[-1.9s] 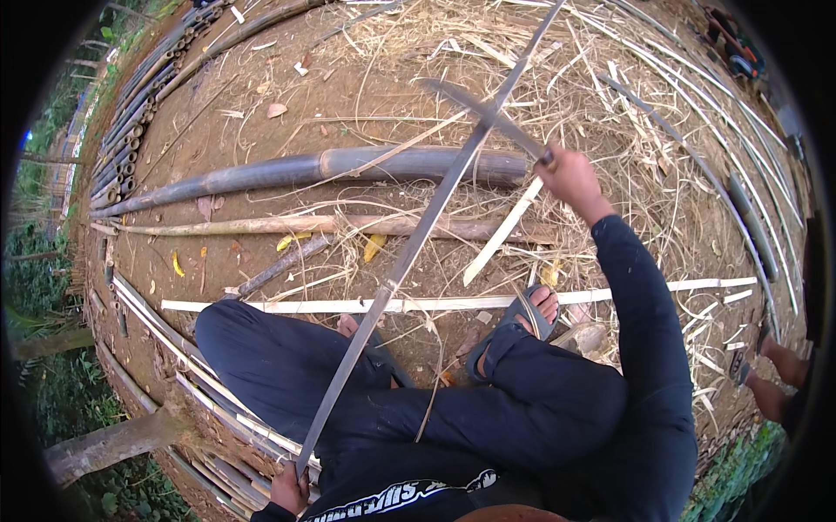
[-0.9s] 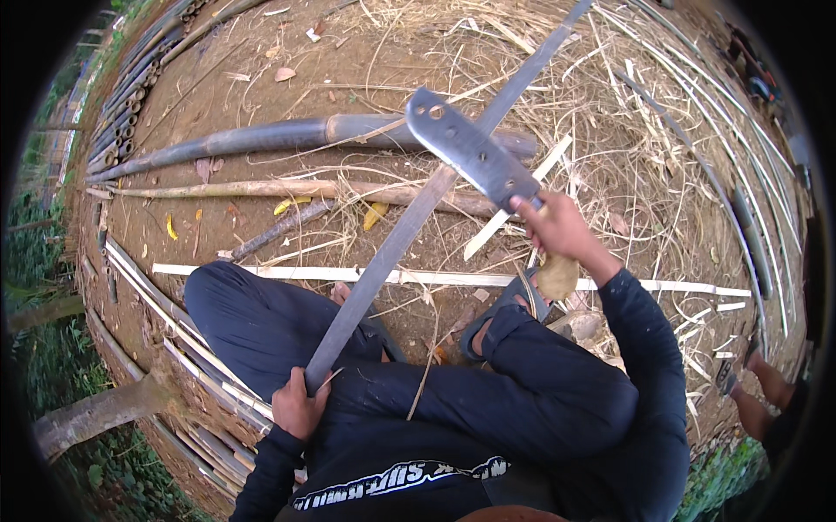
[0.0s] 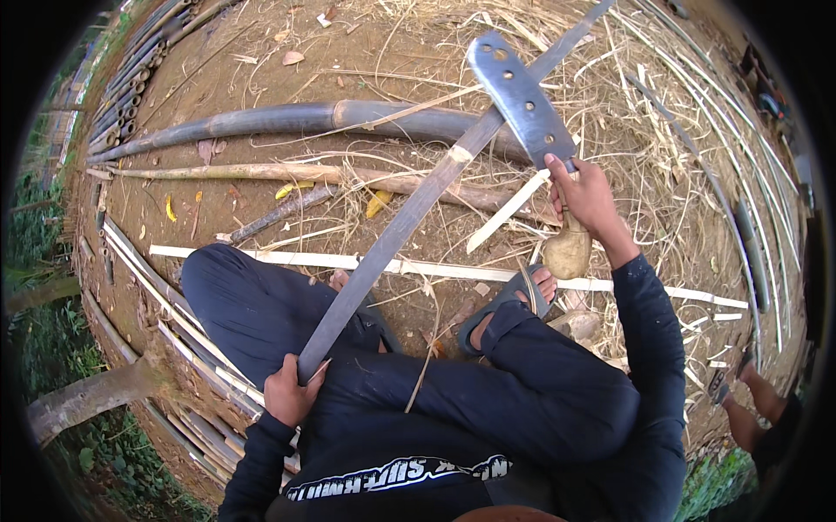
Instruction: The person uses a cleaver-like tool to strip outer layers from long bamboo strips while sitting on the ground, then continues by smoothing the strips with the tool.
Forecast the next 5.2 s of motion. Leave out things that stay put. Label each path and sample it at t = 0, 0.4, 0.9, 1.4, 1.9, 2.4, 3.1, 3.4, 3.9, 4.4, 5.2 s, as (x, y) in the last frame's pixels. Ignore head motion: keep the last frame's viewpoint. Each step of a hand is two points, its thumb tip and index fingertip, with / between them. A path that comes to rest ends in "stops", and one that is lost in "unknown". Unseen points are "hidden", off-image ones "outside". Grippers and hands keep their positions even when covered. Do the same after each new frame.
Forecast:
long bamboo strip, dark outside and pale inside: (457, 157) (426, 181) (454, 169) (464, 154) (440, 174) (499, 185) (492, 181) (505, 161) (480, 186) (465, 187) (465, 167)
cleaver with holed blade and wooden handle: (538, 130) (482, 181) (453, 221) (456, 199) (495, 164) (537, 188) (468, 249) (516, 194) (521, 167) (503, 159) (585, 144)
left hand: (324, 367)/(297, 373) (323, 365)/(297, 371) (331, 377)/(303, 371) (309, 365)/(301, 373) (312, 365)/(303, 373) (359, 337)/(330, 318) (440, 263)/(422, 288) (432, 265)/(417, 293) (408, 297)/(394, 324) (344, 368)/(331, 394) (295, 401)/(305, 427)
right hand: (541, 165)/(547, 189) (501, 217)/(513, 238) (480, 241)/(498, 252) (487, 228)/(511, 240) (513, 206)/(526, 226) (533, 217)/(535, 228) (495, 283)/(472, 247) (529, 240)/(521, 197) (538, 219)/(533, 175) (540, 189)/(518, 155) (576, 168)/(576, 140)

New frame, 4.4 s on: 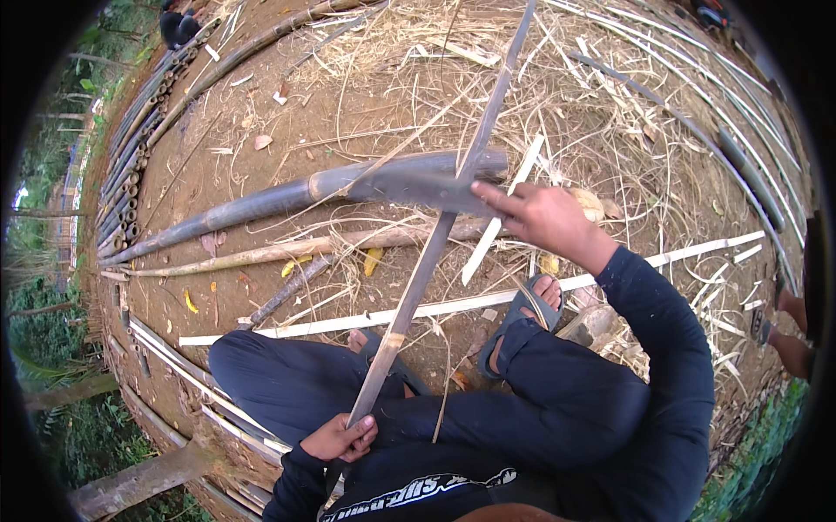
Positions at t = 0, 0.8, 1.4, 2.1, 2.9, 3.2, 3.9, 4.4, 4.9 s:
long bamboo strip, dark outside and pale inside: (444, 224) (446, 203) (449, 199) (462, 190) (452, 195) (473, 130) (460, 90) (442, 109) (430, 159)
cleaver with holed blade and wooden handle: (457, 193) (540, 147) (518, 127) (587, 94) (543, 184) stops
left hand: (369, 415)/(362, 440) (334, 452)/(349, 474) (336, 435)/(353, 467) (339, 442)/(351, 468) (350, 427)/(362, 443) (375, 437)/(349, 442) (362, 429)/(337, 426) (400, 320)/(376, 331) (309, 400)/(364, 427)
right hand: (513, 205)/(480, 180) (545, 172)/(537, 144) (539, 151)/(526, 120) (579, 105)/(582, 112) (503, 155)/(483, 175) (461, 143)/(451, 154) (466, 41)/(462, 46) (456, 85)/(443, 98) (446, 106)/(440, 110)

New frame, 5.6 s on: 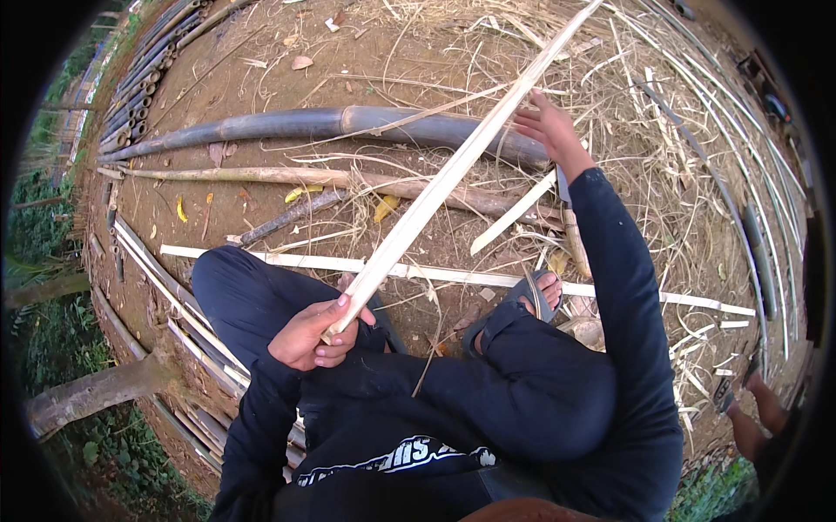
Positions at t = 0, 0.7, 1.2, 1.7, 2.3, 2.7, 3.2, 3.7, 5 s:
long bamboo strip, dark outside and pale inside: (473, 147) (494, 148) (494, 151) (484, 140) (478, 146) (474, 156) (487, 132) (561, 91) (682, 152)
cleaver with holed blade and wooden handle: (566, 198) (578, 188) (606, 160) (562, 100) (533, 129) (531, 130) (476, 212) (604, 228) (598, 211)
left hand: (342, 296)/(370, 322) (399, 283)/(417, 297) (395, 272)/(406, 297) (403, 282)/(391, 289) (392, 296)/(380, 305) (400, 296)/(385, 306) (394, 292)/(382, 303) (426, 310)/(421, 328) (571, 489)/(557, 457)
right hand: (537, 91)/(528, 101) (572, 222)/(593, 213) (600, 187)/(618, 188) (570, 114)/(572, 130) (549, 146)/(555, 164) (542, 159)/(547, 173) (500, 227)/(508, 231) (599, 237)/(608, 254) (656, 154)/(642, 188)

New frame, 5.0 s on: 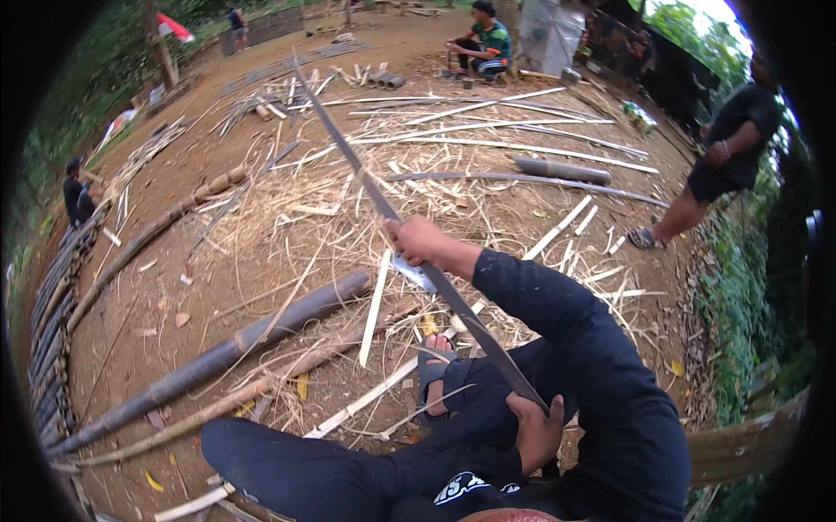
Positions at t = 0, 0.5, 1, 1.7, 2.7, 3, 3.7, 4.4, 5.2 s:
long bamboo strip, dark outside and pale inside: (385, 209) (447, 197) (316, 301) (319, 366) (156, 498) outside (345, 331) (345, 337) (347, 330)
left hand: (561, 392)/(527, 394) (358, 283)/(299, 235) (246, 316)/(237, 303) (300, 415)/(297, 460) (403, 279)/(384, 284) (392, 309)/(377, 307) (353, 445)/(373, 463) (352, 422)/(365, 444) (349, 403)/(351, 429)
right hand: (385, 222)/(394, 242) (469, 230)/(501, 255) (518, 290)/(515, 271) (369, 280)/(362, 268) (438, 188)/(440, 185) (412, 214)/(412, 210) (346, 297)/(339, 290) (349, 320)/(327, 308) (442, 295)/(455, 274)

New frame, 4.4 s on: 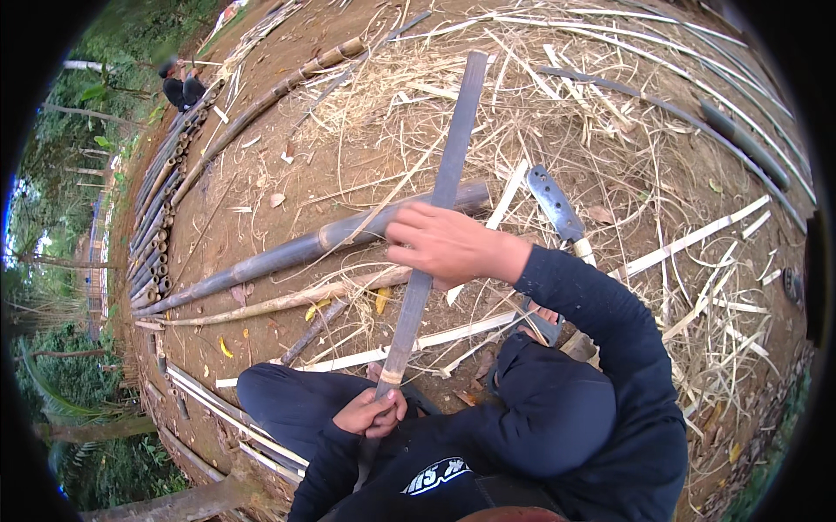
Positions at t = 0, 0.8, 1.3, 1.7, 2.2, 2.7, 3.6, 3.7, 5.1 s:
long bamboo strip, dark outside and pale inside: (418, 290) (429, 274) (417, 270) (417, 264) (419, 267) (435, 269) (420, 289) (413, 309) (414, 208)
cleaver with holed blade and wooden handle: (564, 219) (566, 213) (504, 206) (412, 315) (457, 196) (482, 126) (435, 253) (429, 273) (515, 153)
left hand: (393, 391)/(399, 415) (398, 369)/(390, 396) (409, 318)/(408, 344) (408, 321)/(412, 331) (412, 329)/(403, 355) (406, 386)/(401, 407) (379, 390)/(390, 408) (378, 390)/(389, 409) (412, 271)/(383, 244)
right hand: (430, 268)/(400, 253) (573, 245)/(598, 222) (544, 262)/(526, 224) (472, 308)/(418, 309) (516, 200)/(472, 189) (527, 135)/(503, 118) (495, 252)/(459, 242) (492, 260)/(452, 258) (520, 191)/(524, 155)

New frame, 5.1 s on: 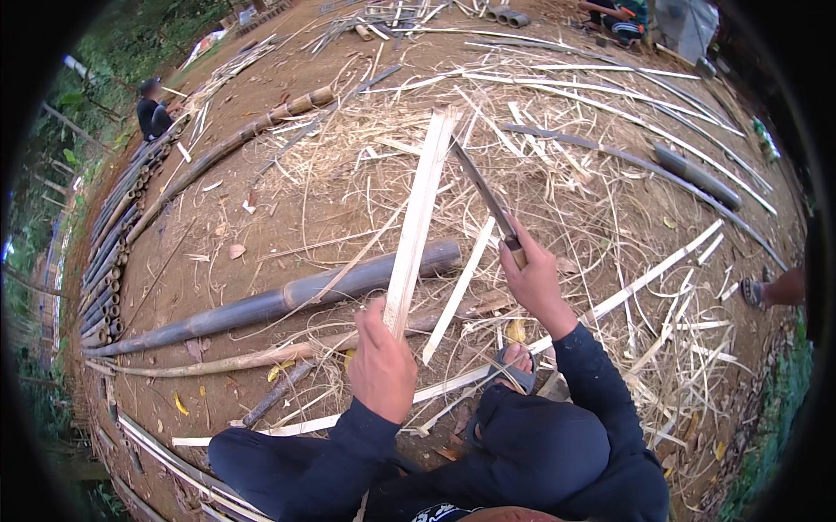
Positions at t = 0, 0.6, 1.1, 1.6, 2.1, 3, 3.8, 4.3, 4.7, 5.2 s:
long bamboo strip, dark outside and pale inside: (405, 268) (402, 312) (389, 327) (403, 335) (407, 342) (403, 351) (403, 329) (404, 350) (395, 355) (407, 294)
cleaver with holed blade and wooden handle: (496, 211) (478, 182) (486, 194) (455, 221) (439, 245) (475, 203) (492, 224) (427, 306) (436, 319) (438, 225)
left hand: (403, 332)/(373, 305) (394, 351)/(403, 349) (382, 401)/(391, 397) (393, 418)/(397, 414) (390, 422)/(399, 420) (377, 416)/(392, 421) (395, 349)/(409, 381) (368, 449)/(383, 465) (371, 417)/(382, 436) (405, 305)/(412, 333)
right hand: (504, 249)/(508, 214) (508, 221)/(491, 192) (511, 227)/(503, 198) (507, 243)/(490, 215) (497, 270)/(475, 241) (503, 248)/(493, 230) (491, 274)/(505, 243) (492, 330)/(472, 310) (499, 320)/(458, 307) (498, 262)/(466, 236)

